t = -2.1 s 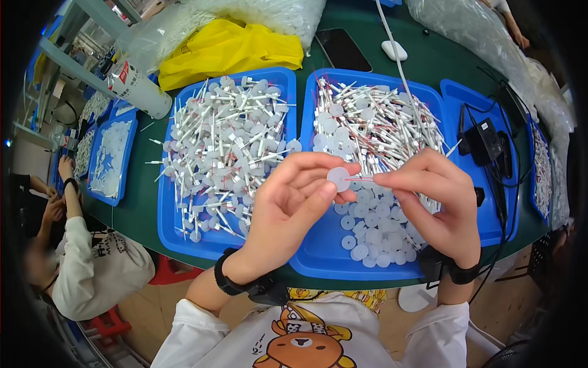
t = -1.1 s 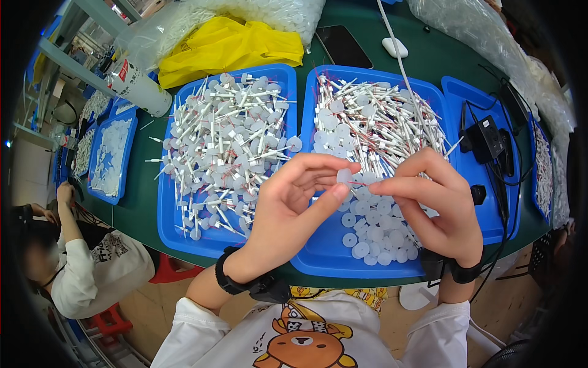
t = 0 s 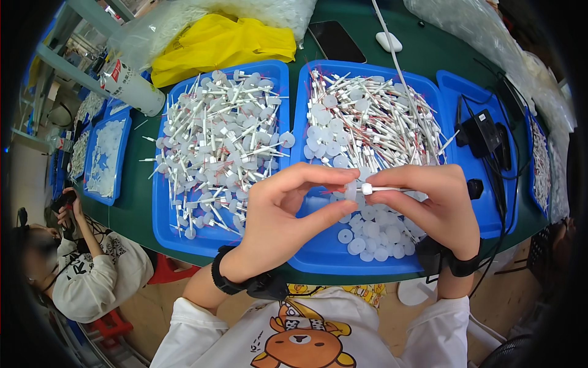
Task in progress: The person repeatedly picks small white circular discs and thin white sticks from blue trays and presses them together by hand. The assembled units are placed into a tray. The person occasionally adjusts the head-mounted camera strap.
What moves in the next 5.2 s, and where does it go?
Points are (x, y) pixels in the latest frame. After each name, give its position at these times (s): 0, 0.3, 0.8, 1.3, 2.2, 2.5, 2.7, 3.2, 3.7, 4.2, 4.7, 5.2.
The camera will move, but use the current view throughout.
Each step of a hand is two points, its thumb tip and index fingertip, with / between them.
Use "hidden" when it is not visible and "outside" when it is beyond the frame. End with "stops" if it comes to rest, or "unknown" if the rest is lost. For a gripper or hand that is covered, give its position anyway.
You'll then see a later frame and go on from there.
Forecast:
white plastic disc: (351, 191) (351, 195) (356, 205) (359, 213) hidden hidden hidden hidden hidden hidden hidden hidden
thin white stick with red wires: (379, 189) (375, 194) (376, 203) (374, 209) hidden hidden hidden hidden hidden hidden hidden hidden
white plastic disc: hidden hidden hidden hidden hidden hidden hidden hidden (359, 180) (351, 169) (349, 169) (359, 179)
thin white stick with red wires: hidden hidden hidden hidden hidden hidden hidden hidden (393, 145) (413, 177) (409, 176) (401, 182)
left hand: (346, 214)/(347, 179) (346, 215)/(349, 189) (349, 226)/(352, 199) (350, 230)/(354, 206) (248, 210)/(242, 179) (326, 226)/(338, 200) (336, 205)/(342, 189) (350, 203)/(353, 177) (361, 198)/(361, 167) (352, 187)/(343, 148) (352, 187)/(343, 149) (359, 198)/(352, 159)
right hand: (377, 200)/(373, 185) (375, 205)/(372, 203) (378, 210)/(374, 221) (375, 216)/(375, 228) (390, 165)/(383, 168) (390, 166)/(384, 169) (390, 166)/(387, 164) (377, 181)/(370, 166) (385, 157)/(380, 146) (389, 181)/(381, 166) (388, 177)/(376, 164) (383, 186)/(376, 170)

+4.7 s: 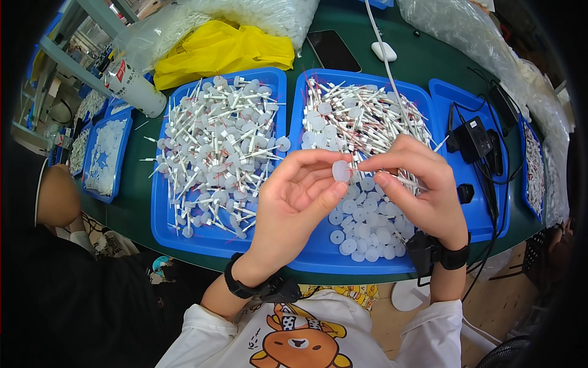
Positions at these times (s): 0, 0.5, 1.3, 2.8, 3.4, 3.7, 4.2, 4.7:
white plastic disc: (341, 171) (350, 181) (345, 179) hidden hidden hidden hidden hidden
thin white stick with red wires: (398, 178) (390, 184) (373, 179) hidden hidden hidden hidden hidden
thin white stick with red wires: hidden hidden hidden hidden hidden (385, 150) (393, 152) (394, 168)
left hand: (344, 188)/(336, 153) (350, 199)/(345, 163) (346, 197)/(342, 162) (264, 158)/(246, 126) (330, 211)/(345, 188) (333, 209)/(348, 187) (335, 201)/(342, 192) (331, 182)/(332, 151)
right hand: (379, 180)/(366, 167) (374, 188)/(366, 173) (369, 189)/(370, 176) (399, 132)/(391, 128) (388, 165)/(385, 158) (390, 151)/(384, 137) (384, 156)/(373, 144) (377, 175)/(368, 163)

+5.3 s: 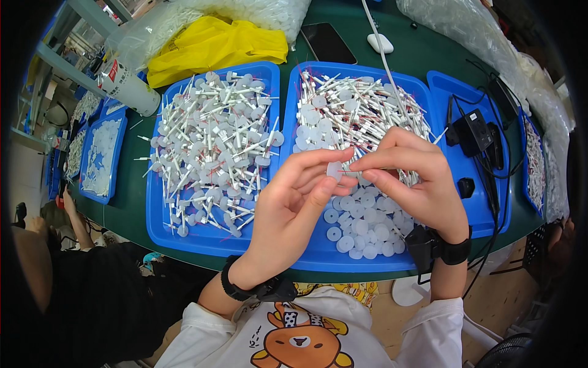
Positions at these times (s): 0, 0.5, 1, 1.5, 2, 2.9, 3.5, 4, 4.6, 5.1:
white plastic disc: (335, 171) (335, 175) (346, 183) (343, 183) (350, 190) hidden hidden hidden hidden hidden
thin white stick with red wires: (381, 171) (383, 178) (372, 177) (368, 178) (362, 188) (281, 191) (260, 198) stops
left hand: (334, 180)/(339, 150) (335, 184)/(333, 159) (348, 198)/(347, 161) (345, 201)/(345, 169) (342, 204)/(343, 181) (303, 177)/(306, 158) (340, 207)/(341, 185) (325, 202)/(331, 187) (336, 193)/(334, 175) (339, 193)/(336, 172)
right hand: (370, 178)/(357, 166) (369, 183)/(358, 170) (365, 181)/(364, 164) (363, 187)/(362, 187) (359, 188)/(364, 208) (368, 155)/(363, 144) (386, 159)/(386, 151) (386, 170)/(387, 154) (382, 162)/(388, 155) (378, 158)/(376, 146)

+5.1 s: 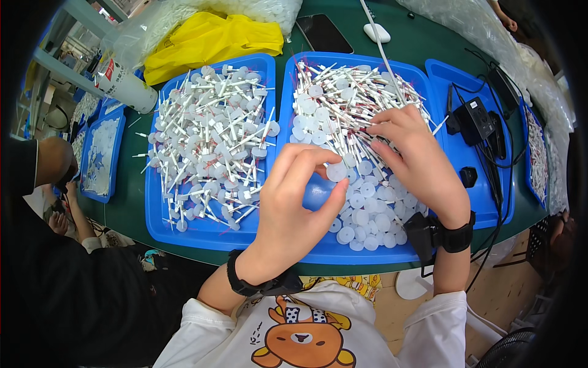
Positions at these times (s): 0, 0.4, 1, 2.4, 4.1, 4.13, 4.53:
white plastic disc: (336, 170) (335, 164) (325, 155) (326, 159) (338, 163) (338, 164) (340, 173)
thin white stick with red wires: hidden (376, 129) (382, 173) (378, 171) (364, 167) stops
left hand: (339, 183)/(334, 160) (333, 175)/(334, 145) (322, 164)/(326, 135) (328, 167)/(329, 146) (341, 180)/(330, 148) (341, 181)/(331, 150) (343, 190)/(332, 161)
right hand: (379, 147)/(376, 135) (376, 140)/(373, 126) (382, 176)/(352, 157) (387, 170)/(352, 155) (369, 173)/(358, 154) (369, 173)/(359, 155) (365, 176)/(360, 166)

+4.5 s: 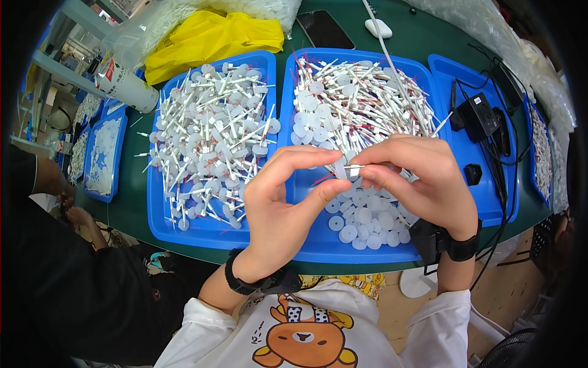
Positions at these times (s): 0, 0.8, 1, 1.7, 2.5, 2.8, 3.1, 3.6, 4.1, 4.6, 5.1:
white plastic disc: (340, 170) (349, 187) (344, 171) hidden hidden hidden hidden hidden hidden hidden hidden
thin white stick with red wires: (363, 168) (367, 184) (361, 172) (258, 180) (258, 180) (258, 180) (258, 180) (258, 180) (258, 180) (258, 180) hidden
left hand: (344, 188)/(332, 158) (351, 204)/(345, 176) (346, 188)/(340, 162) (240, 156)/(212, 137) (60, 263)/(83, 303) (72, 151)/(76, 202) (133, 87)/(144, 136) (382, 76)/(407, 139) (386, 91)/(403, 126) (360, 86)/(371, 109) (295, 101)/(295, 123)
right hand: (365, 174)/(360, 163) (365, 184)/(361, 192) (359, 175)/(354, 182) (370, 140)/(362, 135) (372, 144)/(367, 139) (373, 142)/(367, 136) (373, 144)/(366, 138) (374, 151)/(370, 141) (384, 156)/(376, 139) (378, 153)/(370, 140) (376, 145)/(369, 142)

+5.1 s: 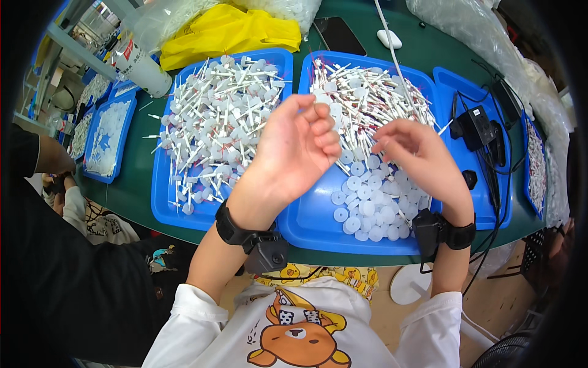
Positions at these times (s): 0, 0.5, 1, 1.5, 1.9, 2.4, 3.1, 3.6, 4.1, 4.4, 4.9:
white plastic disc: hidden hidden hidden hidden hidden (345, 142) (326, 102) (336, 112) (343, 114) (348, 115) (358, 120)
left hand: (314, 96)/(312, 116) (320, 117)/(331, 128) (347, 158)/(351, 145) (339, 175)/(349, 155) (340, 169)/(346, 158) (351, 148)/(351, 131) (324, 106)/(326, 91) (331, 112)/(333, 102) (330, 113)/(342, 99) (338, 115)/(349, 99) (351, 128)/(358, 106)
right hand: (383, 144)/(376, 142) (377, 164)/(370, 156) (375, 162)/(370, 152) (366, 181)/(351, 157) (363, 178)/(352, 158) (362, 180)/(352, 160) (372, 134)/(374, 121) (378, 132)/(370, 96) (385, 126)/(370, 108) (380, 136)/(366, 118) (377, 139)/(369, 119)

